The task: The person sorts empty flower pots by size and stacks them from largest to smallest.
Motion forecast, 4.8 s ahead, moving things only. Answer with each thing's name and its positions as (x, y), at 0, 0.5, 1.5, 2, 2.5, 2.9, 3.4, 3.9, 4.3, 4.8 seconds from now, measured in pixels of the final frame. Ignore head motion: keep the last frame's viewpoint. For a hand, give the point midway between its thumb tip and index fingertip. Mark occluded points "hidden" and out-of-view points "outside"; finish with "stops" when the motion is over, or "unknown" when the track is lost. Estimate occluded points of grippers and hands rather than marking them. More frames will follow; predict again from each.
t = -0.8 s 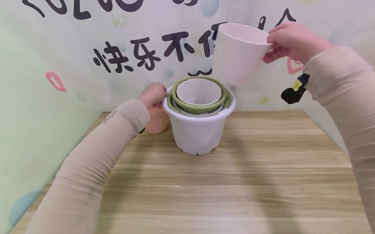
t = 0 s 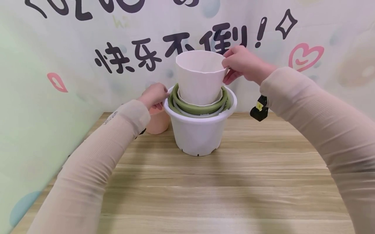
white faceted flower pot: (201, 77) (201, 86) stops
pink faceted flower pot: (157, 120) (157, 120) (157, 120) (157, 120) (157, 120) (157, 120) (153, 116) (144, 104) (138, 75) hidden
left hand: (168, 97) (168, 96) (167, 96) (168, 95) (143, 95) (135, 106) (135, 109) (123, 99) (112, 66) unknown
right hand: (222, 64) (220, 77) (224, 73) (230, 91) stops

